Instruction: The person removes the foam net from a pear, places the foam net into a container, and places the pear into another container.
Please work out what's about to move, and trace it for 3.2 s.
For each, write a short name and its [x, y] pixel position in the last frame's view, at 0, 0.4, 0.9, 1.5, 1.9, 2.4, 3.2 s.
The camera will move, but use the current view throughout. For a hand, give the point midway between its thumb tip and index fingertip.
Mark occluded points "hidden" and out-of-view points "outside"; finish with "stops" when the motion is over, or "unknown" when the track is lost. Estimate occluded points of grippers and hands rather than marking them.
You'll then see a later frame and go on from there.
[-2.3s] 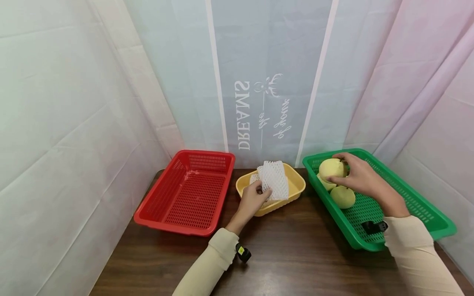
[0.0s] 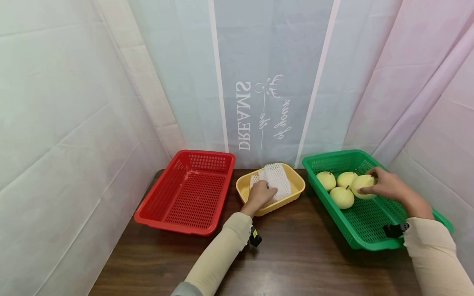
yellow-green pear: [363, 186] [366, 193] [366, 199] stops
right hand: [371, 183] [372, 190] [371, 197] [371, 197] [370, 197] [370, 192] [367, 182]

